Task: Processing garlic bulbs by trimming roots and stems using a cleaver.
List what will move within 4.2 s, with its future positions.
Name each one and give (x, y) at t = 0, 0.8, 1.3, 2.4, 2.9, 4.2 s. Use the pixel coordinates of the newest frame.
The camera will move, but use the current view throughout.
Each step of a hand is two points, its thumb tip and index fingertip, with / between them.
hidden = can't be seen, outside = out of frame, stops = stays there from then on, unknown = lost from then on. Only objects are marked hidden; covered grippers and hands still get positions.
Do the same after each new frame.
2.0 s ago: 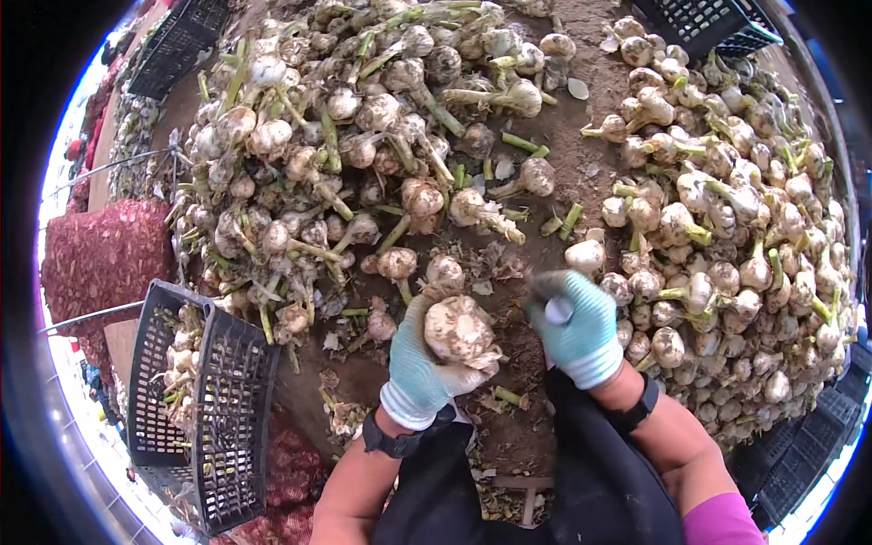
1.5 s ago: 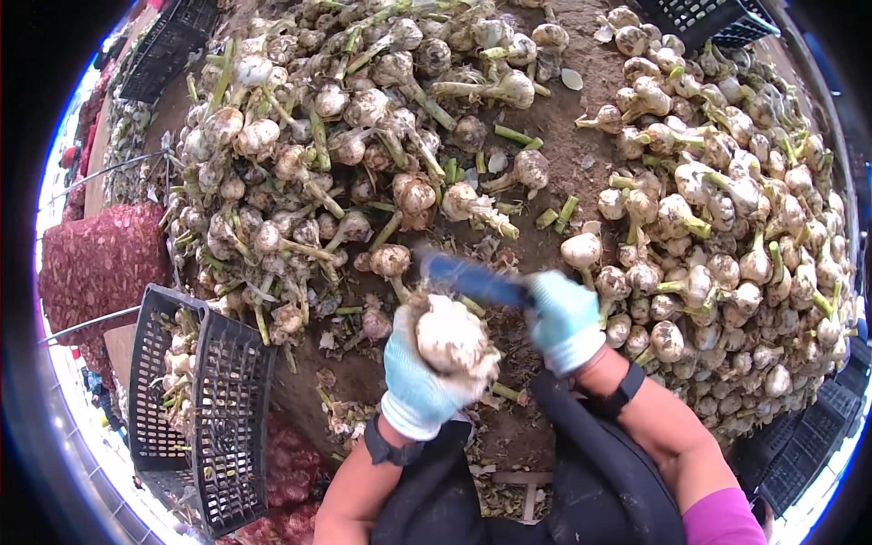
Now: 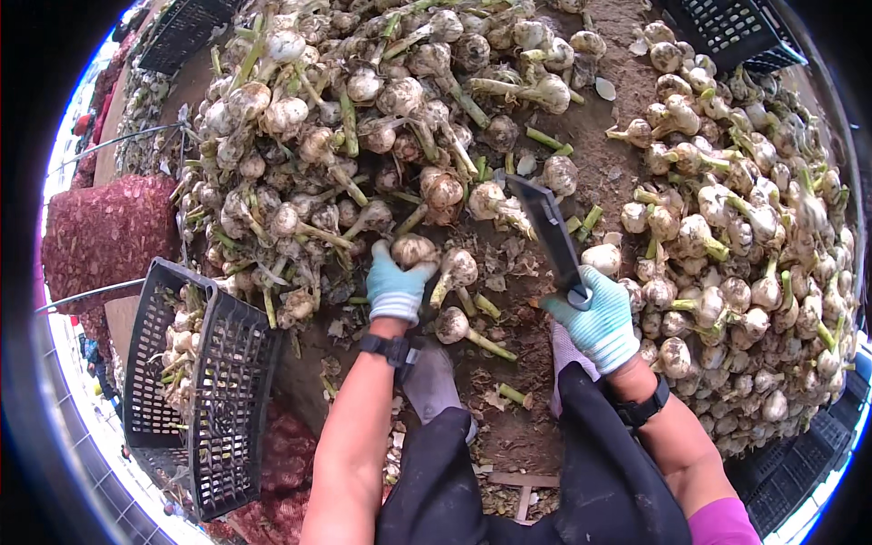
blue steel cleaver: (548, 232) (555, 259) (508, 270) (462, 315) (460, 378) (595, 212)
garlic bulb with green stem: (413, 251) (498, 394) (487, 351) hidden hidden hidden
pinkish garlic bulb: (398, 317) (398, 317) (398, 317) (424, 317) (461, 331) (771, 257)
left hand: (433, 261)/(390, 245) (465, 312)/(500, 324) (473, 321)/(483, 300) (440, 339)/(415, 290) (476, 333)/(463, 302) (555, 246)/(510, 168)
right hand: (547, 303)/(559, 285) (561, 278)/(564, 264) (519, 355)/(517, 307) (515, 340)/(514, 313) (523, 355)/(510, 322) (573, 276)/(587, 274)

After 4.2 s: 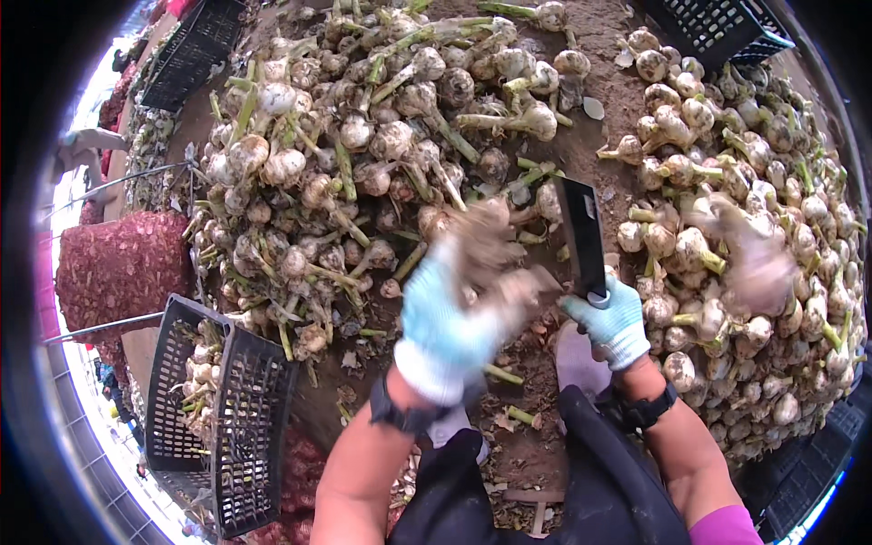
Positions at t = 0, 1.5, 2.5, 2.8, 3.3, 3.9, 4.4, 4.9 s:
blue steel cleaver: (582, 237) (540, 255) (551, 257) (553, 258) (493, 316) (452, 364) (532, 269) (565, 255)
brown-skinned garlic bulb: (435, 222) (498, 349) (642, 235) hidden hidden hidden hidden hidden
white garlic bulb with short stem: hidden hidden hidden (456, 302) (466, 330) (462, 346) (487, 352) (458, 314)
left hand: (534, 285)/(487, 210) (476, 354)/(457, 305) (477, 282)/(508, 240) (461, 327)/(437, 290) (473, 369)/(457, 300) (441, 352)/(468, 336) (450, 354)/(472, 314) (436, 323)/(445, 292)
right hand: (564, 303)/(578, 299) (510, 366)/(518, 328) (559, 316)/(568, 303) (551, 332)/(562, 315) (551, 344)/(551, 332) (533, 343)/(532, 333) (511, 374)/(517, 343) (566, 320)/(576, 303)

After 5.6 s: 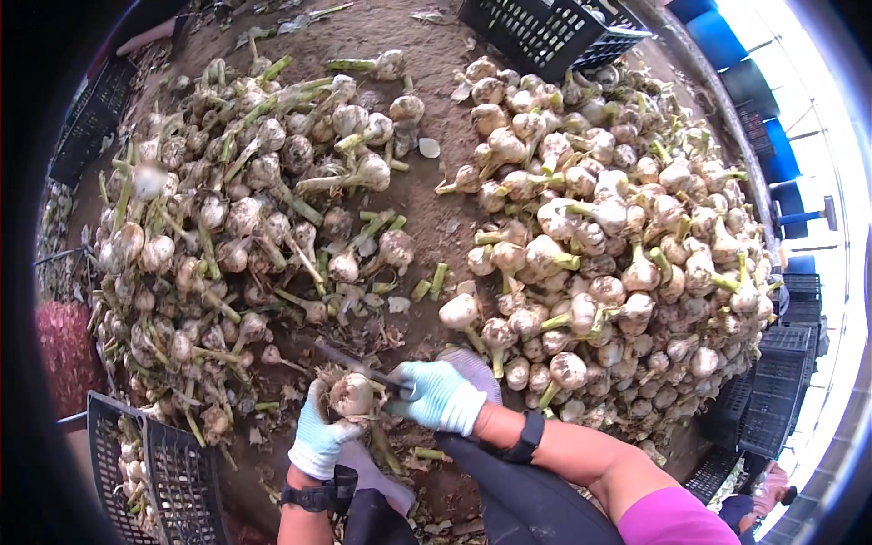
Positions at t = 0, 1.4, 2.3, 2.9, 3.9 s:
blue steel cleaver: (357, 365) (419, 311) (416, 346) (392, 296) (340, 425)
garlic bulb with green stem: (352, 395) (387, 443) (311, 408) hidden hidden
dusty garlic bulb: (253, 327) (253, 327) (253, 327) (279, 325) (349, 387)
left hand: (363, 421)/(336, 372) (428, 466)/(388, 413) (330, 408)/(310, 379) (289, 344)/(266, 317) (363, 403)/(337, 373)
right hand: (389, 408)/(393, 389) (453, 337)/(449, 331) (428, 356)/(424, 351) (411, 359)/(420, 342) (413, 416)/(395, 397)

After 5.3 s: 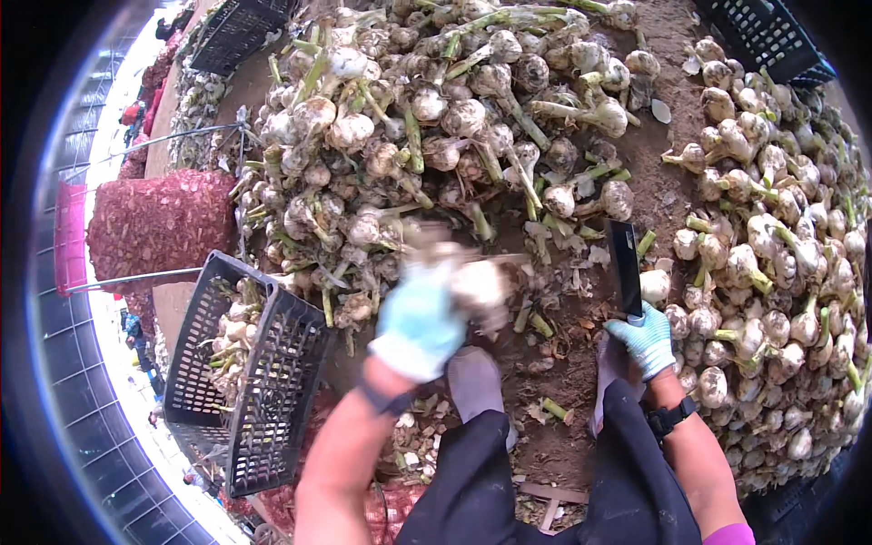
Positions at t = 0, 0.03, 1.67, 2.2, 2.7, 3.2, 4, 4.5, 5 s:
blue steel cleaver: (624, 267) (624, 267) (599, 274) (595, 254) (509, 384) (570, 254) (650, 233) (670, 234) (536, 337)
garlic bulb with loose skin: (480, 286) (428, 294) (465, 314) (541, 334) (527, 333) (537, 342) (747, 326) hidden hidden
soil-covered garlic bulb: hidden hidden hidden hidden hidden hidden hidden (564, 283) (541, 318)
left hand: (466, 289)/(467, 256) (410, 299)/(408, 266) (484, 327)/(448, 290) (548, 367)/(541, 308) (538, 340)/(525, 310) (565, 365)/(533, 299) (623, 318)/(631, 256) (550, 311)/(551, 272) (556, 364)/(546, 314)
right hand: (608, 324)/(616, 317) (608, 324)/(616, 316) (593, 334)/(604, 325) (568, 343)/(573, 323) (575, 374)/(573, 345) (553, 343)/(554, 324) (626, 301)/(634, 293) (634, 297)/(643, 287) (591, 361)/(597, 339)

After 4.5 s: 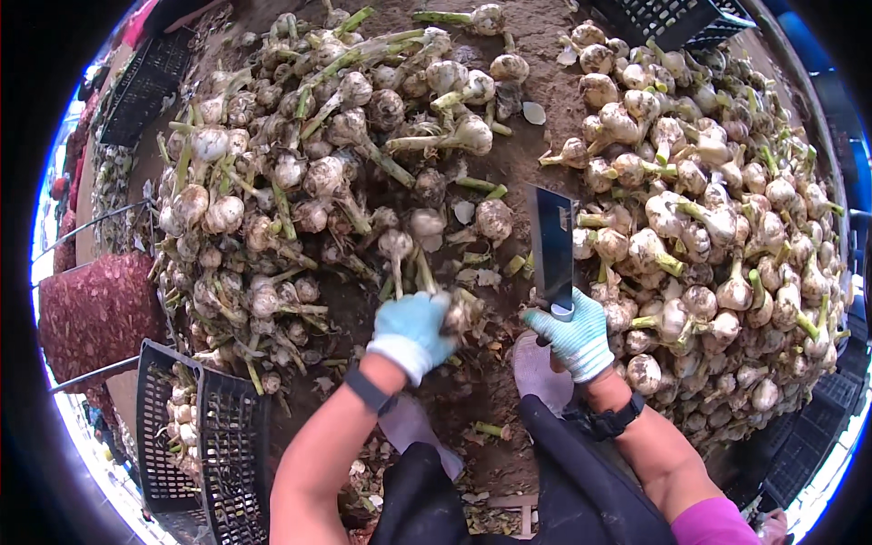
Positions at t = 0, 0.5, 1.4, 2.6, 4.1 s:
blue steel cleaver: (553, 243) (430, 377) (523, 275) (510, 255) (520, 276)
soil-covered garlic bulb: (459, 312) (433, 356) (437, 381) hidden hidden
garlic bulb with long pale stem: (395, 245) (395, 245) (395, 245) (382, 269) hidden
left hand: (451, 342)/(444, 304) (455, 397)/(440, 350) (477, 409)/(449, 354) (397, 282)/(370, 264) (412, 253)/(369, 224)
right hand: (525, 314)/(536, 300) (490, 387)/(488, 367) (516, 331)/(528, 326) (507, 324)/(523, 305) (512, 344)/(523, 332)

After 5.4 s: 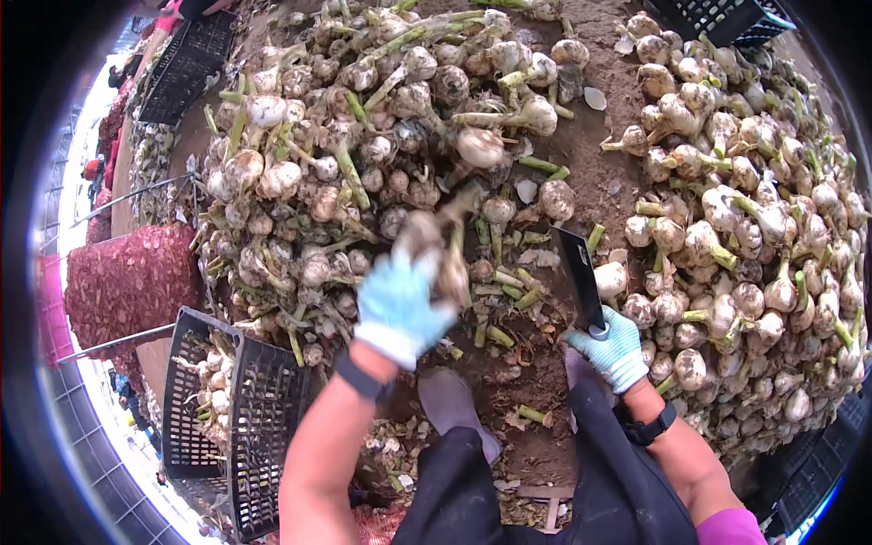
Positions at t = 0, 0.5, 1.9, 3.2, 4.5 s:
blue steel cleaver: (578, 277) (564, 291) (461, 398) (596, 228) (585, 255)
cream garlic bulb with stem: (451, 279) (452, 255) (478, 349) (836, 216) hidden
small garlic bulb: (420, 234) (234, 354) hidden hidden hidden
left hand: (452, 297)/(436, 255) (256, 364)/(236, 328) (450, 346)/(497, 367) (534, 234)/(503, 195) (246, 404)/(220, 392)
right hand: (567, 338)/(584, 327) (565, 344)/(577, 331) (532, 369)/(520, 347) (576, 296)/(589, 287) (575, 326)/(585, 310)

